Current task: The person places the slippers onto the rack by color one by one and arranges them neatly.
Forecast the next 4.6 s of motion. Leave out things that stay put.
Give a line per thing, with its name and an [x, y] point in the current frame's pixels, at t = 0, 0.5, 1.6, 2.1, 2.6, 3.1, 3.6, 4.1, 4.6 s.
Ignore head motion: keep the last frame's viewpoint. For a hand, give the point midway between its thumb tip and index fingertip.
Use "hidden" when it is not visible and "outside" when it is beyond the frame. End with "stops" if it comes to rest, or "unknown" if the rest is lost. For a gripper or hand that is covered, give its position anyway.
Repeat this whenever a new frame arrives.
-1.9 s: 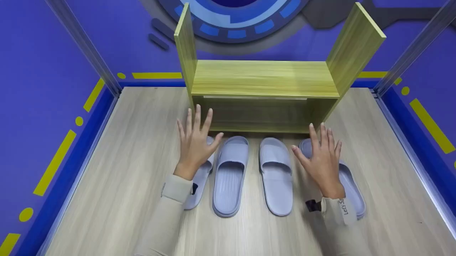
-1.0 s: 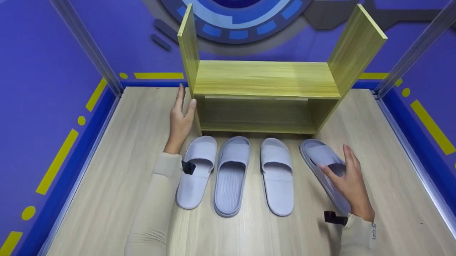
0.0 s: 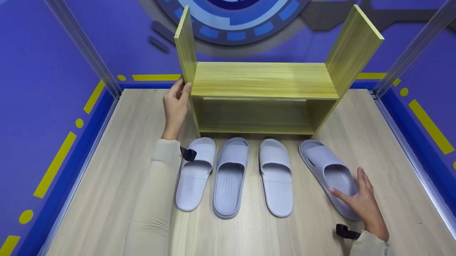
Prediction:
thick-soled lavender slipper: [331, 178] [331, 178] [331, 177] [331, 177] [330, 176] [328, 175] [325, 171] [327, 165] [330, 158]
right hand: [349, 181] [348, 188] [347, 194] [347, 194] [346, 193] [345, 192] [344, 188] [348, 185] [352, 179]

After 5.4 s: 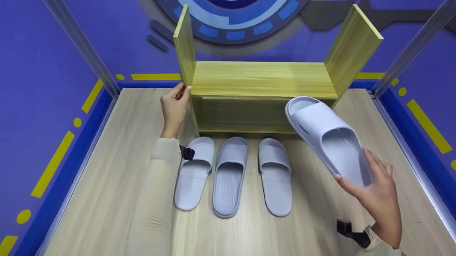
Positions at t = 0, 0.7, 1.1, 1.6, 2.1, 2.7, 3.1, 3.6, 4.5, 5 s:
thick-soled lavender slipper: [330, 143] [324, 114] [312, 93] [304, 80] [299, 73] stops
right hand: [353, 166] [343, 140] [327, 118] [315, 102] [308, 94] [305, 87] stops

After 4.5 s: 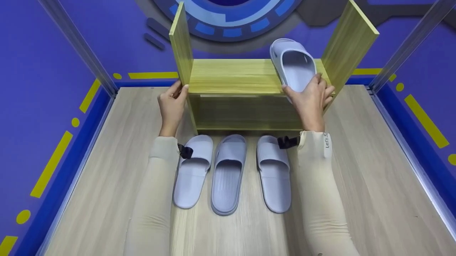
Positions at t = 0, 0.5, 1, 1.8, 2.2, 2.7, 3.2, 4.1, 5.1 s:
right hand: [303, 83] [303, 82] [304, 82] [309, 93] [309, 99] [306, 117] [284, 147] [247, 186] [234, 194]

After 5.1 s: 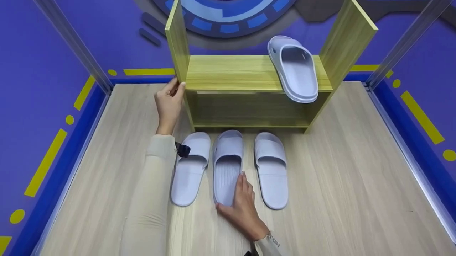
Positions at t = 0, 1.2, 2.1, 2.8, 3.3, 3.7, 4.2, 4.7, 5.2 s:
thick-soled lavender slipper: [228, 169] [232, 167] [235, 164] [241, 158] [243, 153] [244, 144] [246, 118] [246, 96] [245, 82]
right hand: [232, 191] [243, 187] [251, 185] [261, 182] [265, 180] [265, 173] [265, 148] [262, 127] [258, 112]

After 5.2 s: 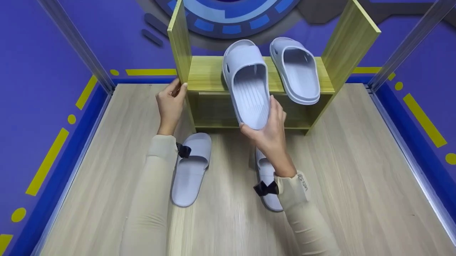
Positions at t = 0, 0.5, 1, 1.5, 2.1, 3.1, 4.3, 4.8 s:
thick-soled lavender slipper: [247, 83] [244, 70] [242, 68] [242, 66] [243, 69] stops
right hand: [259, 113] [255, 98] [250, 92] [249, 87] [247, 86] [244, 86] [264, 116] [272, 147]

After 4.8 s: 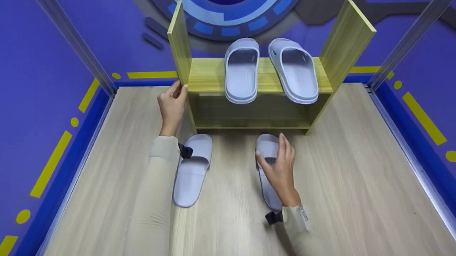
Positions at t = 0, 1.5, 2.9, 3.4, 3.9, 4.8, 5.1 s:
pale slipper with ribbed strap: [271, 171] [273, 170] [273, 168] [274, 164] [276, 157] [284, 125] [282, 116]
right hand: [272, 147] [278, 188] [281, 189] [282, 186] [284, 180] [289, 145] [287, 136]

